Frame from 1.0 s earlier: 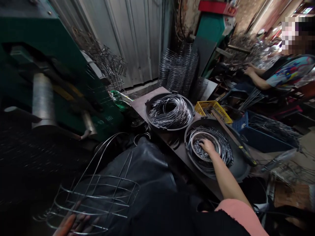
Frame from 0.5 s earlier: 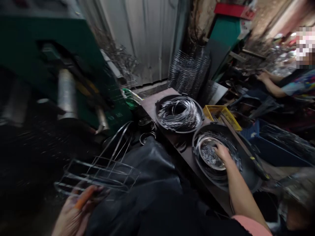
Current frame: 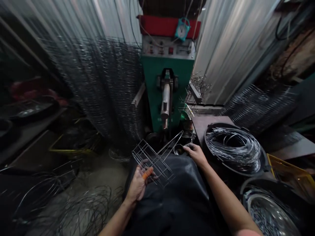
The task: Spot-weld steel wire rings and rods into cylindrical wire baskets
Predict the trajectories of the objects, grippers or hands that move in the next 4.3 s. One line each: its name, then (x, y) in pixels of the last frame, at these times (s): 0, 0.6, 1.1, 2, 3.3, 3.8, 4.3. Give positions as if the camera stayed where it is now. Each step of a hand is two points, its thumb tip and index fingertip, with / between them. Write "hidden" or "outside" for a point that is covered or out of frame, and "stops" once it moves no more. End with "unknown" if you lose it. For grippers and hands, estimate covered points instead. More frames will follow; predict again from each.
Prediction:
steel wire basket with long handle: (154, 163) (149, 153) (150, 150) (148, 149) (155, 159) (152, 165) (155, 167)
small metal clip: (184, 147) (171, 134) (169, 131) hidden hidden hidden hidden
left hand: (152, 168)/(147, 161) (147, 155)/(143, 150) (147, 152)/(143, 148) (149, 149)/(143, 147) (146, 187)/(153, 178) (144, 164)/(146, 160) (148, 169)/(146, 166)
right hand: (184, 147)/(184, 150) (170, 132)/(171, 138) (168, 130)/(169, 134) (167, 153)/(164, 155) (189, 167)/(184, 162) (258, 211)/(258, 207) (275, 227)/(276, 234)

